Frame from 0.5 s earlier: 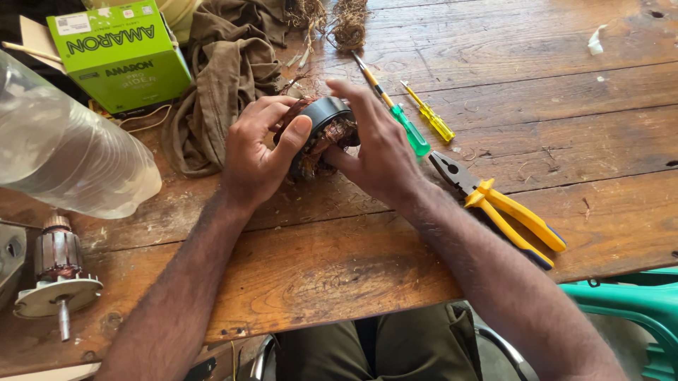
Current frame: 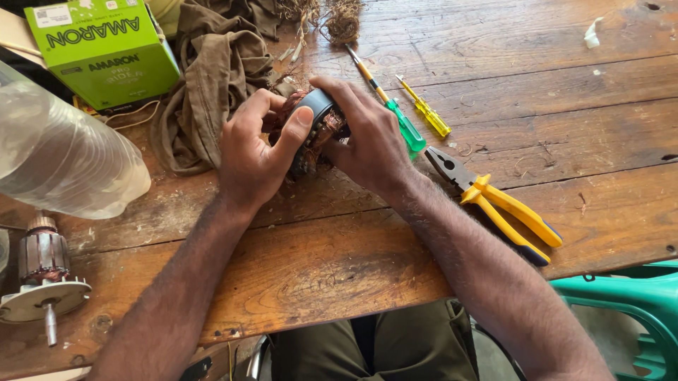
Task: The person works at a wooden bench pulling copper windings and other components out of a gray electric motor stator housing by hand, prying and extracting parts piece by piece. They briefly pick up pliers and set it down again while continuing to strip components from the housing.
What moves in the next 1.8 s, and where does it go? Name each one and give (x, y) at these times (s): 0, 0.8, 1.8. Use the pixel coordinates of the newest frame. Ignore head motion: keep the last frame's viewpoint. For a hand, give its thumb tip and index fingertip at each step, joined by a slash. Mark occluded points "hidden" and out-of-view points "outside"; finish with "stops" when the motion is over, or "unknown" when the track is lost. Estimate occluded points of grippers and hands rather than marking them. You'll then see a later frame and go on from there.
gray motor stator with copper windings: (307, 130) (306, 138) (309, 144)
left hand: (307, 111)/(289, 114) (301, 121)/(298, 71) (287, 131)/(301, 99)
right hand: (313, 135)/(314, 74) (314, 124)/(305, 82) (325, 129)/(301, 95)

